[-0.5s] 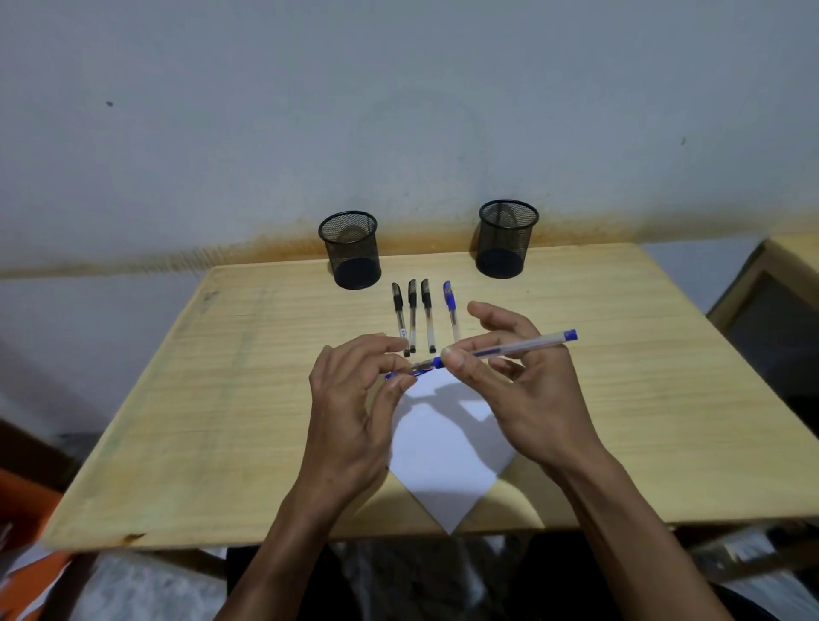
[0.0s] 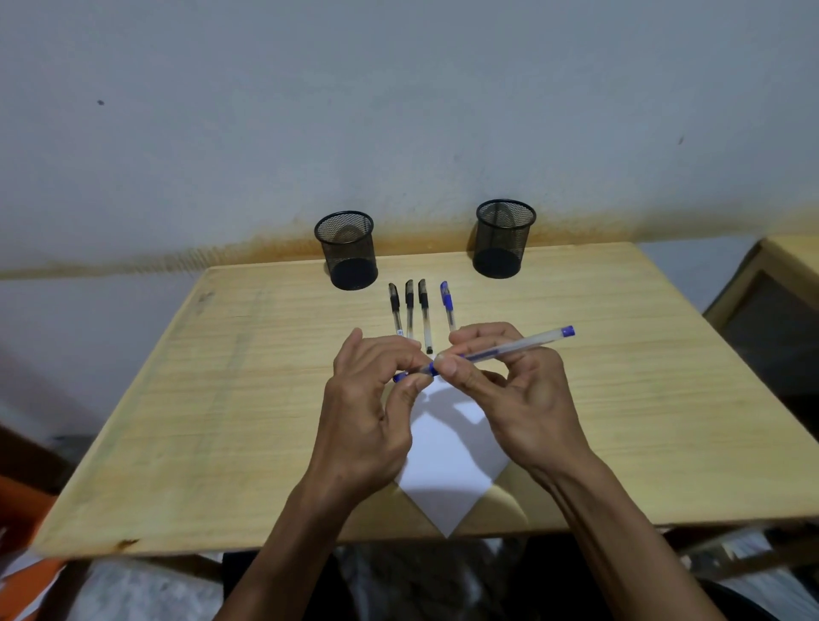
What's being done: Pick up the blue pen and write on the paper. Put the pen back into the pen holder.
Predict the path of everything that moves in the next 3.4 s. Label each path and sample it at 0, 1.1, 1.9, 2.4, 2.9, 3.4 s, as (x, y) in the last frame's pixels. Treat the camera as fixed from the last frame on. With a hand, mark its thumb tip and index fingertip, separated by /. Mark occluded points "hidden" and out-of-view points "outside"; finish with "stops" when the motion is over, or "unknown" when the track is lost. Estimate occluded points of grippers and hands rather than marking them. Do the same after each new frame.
blue pen: (486, 353) (478, 302) (467, 312) (471, 303) (519, 188) (535, 200)
blue pen: (450, 314) (450, 314) (450, 314) (466, 302) (518, 185) (534, 195)
bunch of three black pens: (411, 316) (411, 316) (411, 316) (412, 299) (328, 170) (315, 193)
left hand: (411, 372)/(425, 371) (431, 303)/(416, 271) (427, 302)/(387, 311) (416, 317)/(402, 304) (341, 157)/(360, 172) (317, 185)/(325, 180)
right hand: (448, 363)/(444, 360) (479, 304)/(486, 319) (436, 306)/(474, 315) (464, 318)/(471, 300) (498, 165)/(479, 195) (527, 171)/(519, 173)

